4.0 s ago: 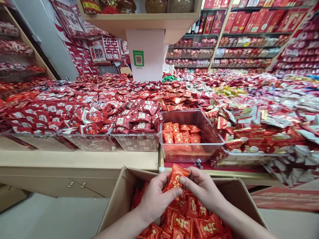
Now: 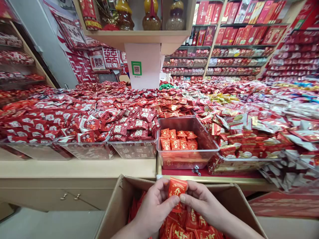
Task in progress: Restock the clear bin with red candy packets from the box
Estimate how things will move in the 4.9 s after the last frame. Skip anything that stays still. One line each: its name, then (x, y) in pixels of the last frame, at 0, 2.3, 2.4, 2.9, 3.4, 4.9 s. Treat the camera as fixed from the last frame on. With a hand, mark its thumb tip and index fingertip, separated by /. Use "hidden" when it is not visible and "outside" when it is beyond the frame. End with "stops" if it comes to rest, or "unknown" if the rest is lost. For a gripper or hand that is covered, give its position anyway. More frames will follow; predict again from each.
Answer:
red candy packet: (177, 193) (187, 131) stops
left hand: (181, 196)/(180, 185) (175, 213)/(182, 206) (176, 213)/(182, 207) (171, 236)/(177, 224) (167, 232)/(174, 222) (172, 189)/(174, 189)
right hand: (182, 195)/(181, 197) (189, 147)/(191, 145) (188, 143)/(191, 142) (187, 158)/(187, 163) (197, 154)/(201, 153) unknown

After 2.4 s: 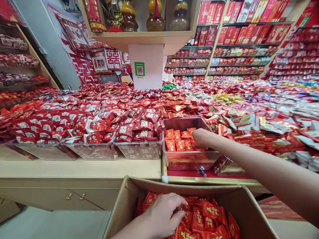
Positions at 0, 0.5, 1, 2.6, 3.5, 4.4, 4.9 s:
left hand: (184, 214)/(190, 209) (179, 237)/(184, 226) (174, 234)/(182, 223) (181, 191)/(181, 190) (182, 193)/(182, 190) (182, 195)/(183, 190) (167, 177)/(175, 184)
right hand: (194, 144)/(196, 142) (195, 159)/(195, 163) (204, 155)/(207, 154) unknown

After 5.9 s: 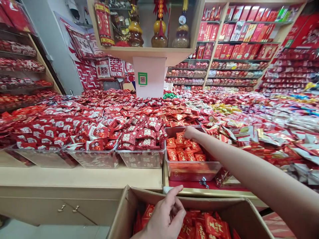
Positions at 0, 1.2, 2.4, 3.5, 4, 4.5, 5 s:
left hand: (183, 213)/(183, 188) (184, 227)/(192, 211) (185, 235)/(192, 225) outside/(190, 231) outside/(176, 234) outside/(175, 232) outside
right hand: (183, 138)/(182, 137) (193, 140)/(190, 140) (174, 143)/(174, 142) (174, 149)/(170, 142) (173, 140)/(173, 137) outside outside

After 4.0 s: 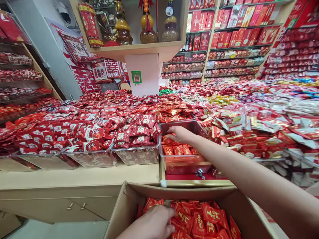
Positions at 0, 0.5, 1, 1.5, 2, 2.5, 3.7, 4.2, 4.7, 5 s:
red candy packet: hidden hidden hidden hidden (187, 216) (188, 204) (190, 141) hidden hidden hidden
red candy packet: hidden hidden hidden hidden (169, 197) (176, 202) (166, 190) (166, 191) (167, 193) (179, 145)
left hand: (172, 229)/(174, 223) outside/(174, 221) (176, 238)/(175, 228) (174, 225)/(173, 226) (169, 196)/(166, 195) (180, 200)/(179, 184) (169, 190)/(163, 170) (170, 191)/(164, 170) (168, 188)/(160, 171) (165, 184)/(162, 172)
right hand: (167, 135)/(167, 133) outside (206, 227)/(206, 227) outside (187, 218)/(184, 213) (188, 202)/(181, 189) (198, 146)/(192, 144) (194, 140)/(193, 143) (167, 202)/(166, 186) (178, 154)/(179, 150)

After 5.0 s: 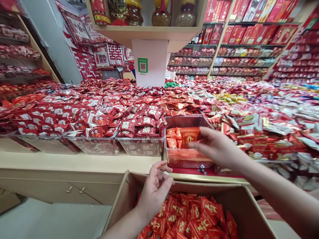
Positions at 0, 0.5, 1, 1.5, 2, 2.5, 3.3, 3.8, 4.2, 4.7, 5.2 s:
red candy packet: (189, 139) (172, 142) stops
red candy packet: hidden hidden hidden hidden hidden hidden (186, 202) (197, 192) (188, 137) (190, 139) (191, 142)
left hand: (171, 176)/(168, 164) (173, 182)/(173, 170) (175, 184)/(176, 174) (176, 185)/(177, 175) (180, 195)/(182, 190) outside (184, 192)/(185, 204) (176, 181)/(181, 190) (181, 190)/(181, 198) (183, 195)/(183, 203) (185, 199)/(184, 207)
right hand: (188, 147)/(188, 144) (175, 146)/(173, 139) (177, 144)/(177, 144) (173, 153)/(177, 157) (175, 137)/(175, 137) (208, 216)/(204, 217) (194, 214)/(193, 208) (200, 194)/(196, 187) (189, 140)/(190, 136) (196, 141)/(193, 141) (199, 145)/(195, 145)

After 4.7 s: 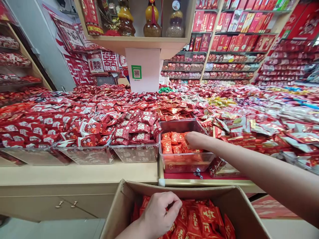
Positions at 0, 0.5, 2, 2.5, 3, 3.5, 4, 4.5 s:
left hand: (179, 203)/(180, 212) (181, 207)/(181, 216) (182, 211)/(183, 218) (183, 213)/(184, 220) (157, 212)/(155, 211) (159, 219)/(157, 215) (173, 229)/(170, 222) (185, 210)/(181, 210)

